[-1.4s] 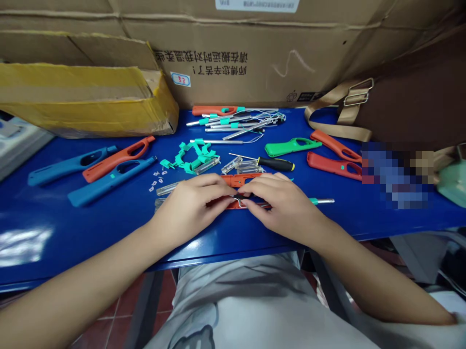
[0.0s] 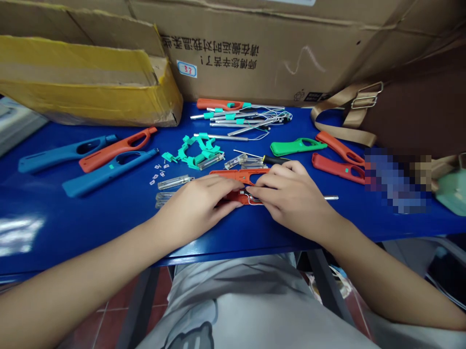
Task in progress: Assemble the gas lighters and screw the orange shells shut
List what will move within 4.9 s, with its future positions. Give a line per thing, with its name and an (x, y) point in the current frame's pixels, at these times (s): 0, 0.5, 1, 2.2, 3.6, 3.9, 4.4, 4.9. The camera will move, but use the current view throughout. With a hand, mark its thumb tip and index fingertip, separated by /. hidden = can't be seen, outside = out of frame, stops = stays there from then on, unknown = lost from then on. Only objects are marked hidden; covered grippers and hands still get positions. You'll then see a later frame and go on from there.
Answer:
orange lighter shell half: (236, 198) (235, 198) (236, 198) (234, 199) (240, 207) (240, 207) (241, 200) (240, 198)
left hand: (239, 203)/(244, 192) (239, 203)/(245, 192) (239, 203)/(245, 191) (241, 204)/(245, 193) (246, 197)/(248, 197) (246, 197)/(247, 198) (243, 195)/(247, 194) (243, 201)/(248, 189)

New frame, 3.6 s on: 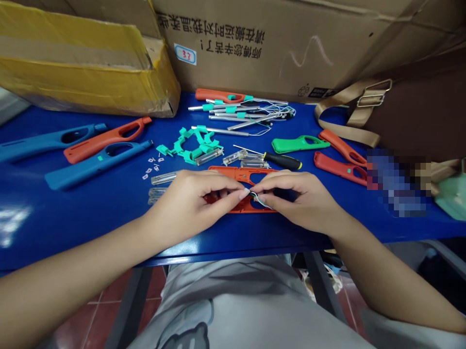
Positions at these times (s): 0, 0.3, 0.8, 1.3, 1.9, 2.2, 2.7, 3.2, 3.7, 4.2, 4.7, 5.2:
left hand: (245, 195)/(247, 196) (245, 196)/(246, 197) (243, 193)/(246, 193) (241, 199)/(248, 187) (244, 198)/(250, 189) (243, 195)/(246, 192) (245, 196)/(247, 193) (247, 195)/(249, 194) (249, 200)/(250, 199) (249, 199)/(255, 199) (249, 197)/(252, 201) (248, 197)/(251, 199)
right hand: (257, 196)/(250, 196) (255, 197)/(250, 196) (254, 196)/(251, 195) (257, 191)/(252, 193) (258, 194)/(249, 195) (257, 203)/(256, 191) (265, 204)/(264, 199) (257, 205)/(261, 203) (252, 201)/(256, 204) (251, 202)/(258, 206) stops

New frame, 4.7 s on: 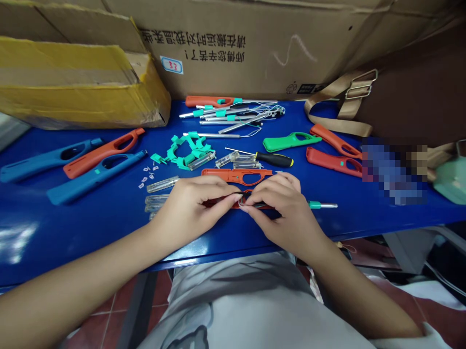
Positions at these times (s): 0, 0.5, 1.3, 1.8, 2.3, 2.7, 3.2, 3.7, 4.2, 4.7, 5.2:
left hand: (240, 198)/(243, 201) (239, 198)/(242, 199) (237, 196)/(240, 195) (237, 190)/(238, 199) (235, 194)/(240, 198) (239, 195)/(243, 196) (234, 202)/(242, 189) stops
right hand: (246, 205)/(249, 210) (246, 205)/(250, 209) (243, 201)/(244, 204) (245, 202)/(245, 205) (246, 202)/(243, 205) (251, 199)/(252, 197) (252, 192)/(245, 196) (253, 190)/(245, 195) (257, 190)/(247, 193) (256, 192)/(248, 194) (258, 194)/(248, 196)

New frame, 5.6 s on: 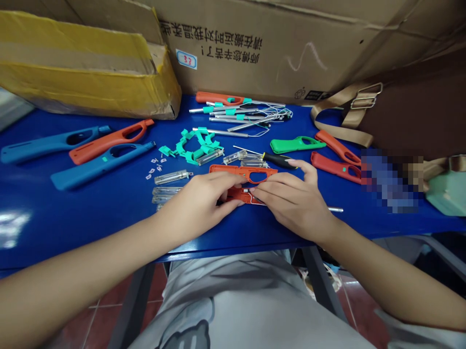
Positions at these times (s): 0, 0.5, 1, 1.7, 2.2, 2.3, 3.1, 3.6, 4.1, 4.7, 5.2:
metal nozzle tube with wires and black igniter: (282, 202) (282, 201) (283, 203) (282, 200) (280, 200) (280, 200) (281, 196) (286, 197) (285, 196) (283, 197) (287, 189)
orange lighter shell half: (239, 196) (239, 196) (244, 197) (243, 196) (243, 196) (243, 196) (243, 194) (244, 192) (248, 192) (245, 193) (246, 196)
left hand: (239, 200)/(247, 184) (244, 198)/(248, 191) (246, 191)/(249, 194) (245, 191)/(248, 196) (244, 190)/(247, 195) (246, 190)/(247, 194) (245, 189)/(246, 191) (243, 202)/(247, 186) (242, 197)/(247, 187) (241, 198)/(249, 187) (242, 201)/(249, 184)
right hand: (263, 193)/(253, 195) (261, 190)/(253, 193) (247, 195)/(250, 193) (250, 193)/(249, 196) (249, 193)/(250, 195) (249, 197)/(253, 189) (255, 200)/(256, 192) (292, 202)/(294, 200) (292, 199)/(290, 199) (291, 200)/(291, 201) (295, 193)/(293, 195)

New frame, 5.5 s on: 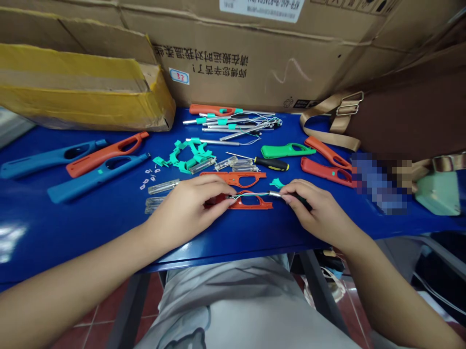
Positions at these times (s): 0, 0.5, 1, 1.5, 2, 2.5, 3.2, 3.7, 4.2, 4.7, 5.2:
metal nozzle tube with wires and black igniter: (275, 194) (272, 196) (271, 198) (272, 203) (275, 204) (274, 205) (273, 206) (271, 206) (270, 205) (269, 201) (274, 201)
left hand: (233, 199)/(237, 196) (235, 194)/(237, 192) (240, 198)/(241, 184) (245, 197)/(241, 190) (244, 193)/(251, 187) (240, 186)/(246, 187) (241, 186)/(246, 188) (244, 189)/(245, 190) (244, 195)/(245, 192) (237, 195)/(241, 189) (245, 196)/(238, 189)
right hand: (284, 196)/(280, 199) (255, 197)/(250, 189) (247, 190)/(244, 197) (248, 196)/(244, 191) (249, 193)/(247, 196) (248, 192)/(243, 193) (249, 195)/(243, 192) (248, 199)/(246, 203) (242, 202)/(243, 202) (241, 201)/(246, 203) (247, 195)/(249, 203)

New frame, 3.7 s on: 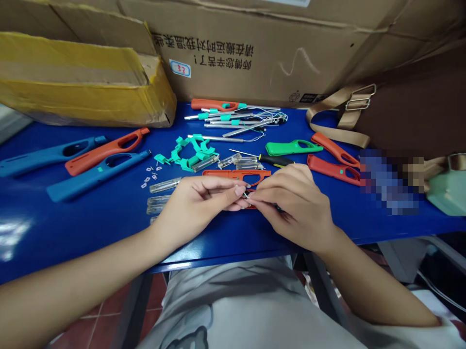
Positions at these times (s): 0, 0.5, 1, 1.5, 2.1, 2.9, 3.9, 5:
metal nozzle tube with wires and black igniter: (280, 207) (278, 206) (277, 202) (281, 202) (279, 201) (280, 200) (280, 197) (275, 199)
orange lighter shell half: (243, 204) (243, 204) (243, 204) (243, 204) (243, 204) (243, 204) (231, 202) (228, 206)
left hand: (250, 189)/(251, 190) (251, 195)/(251, 192) (243, 195)/(246, 188) (251, 196)/(243, 188) (251, 188)/(247, 199) (238, 196)/(239, 186) (234, 208)/(237, 198) (235, 211)/(239, 200)
right hand: (254, 199)/(252, 203) (248, 203)/(249, 202) (246, 200)/(252, 203) (252, 195)/(254, 203) (253, 196)/(250, 204) (256, 196)/(255, 202) (247, 196)/(248, 199) (248, 197)/(243, 200)

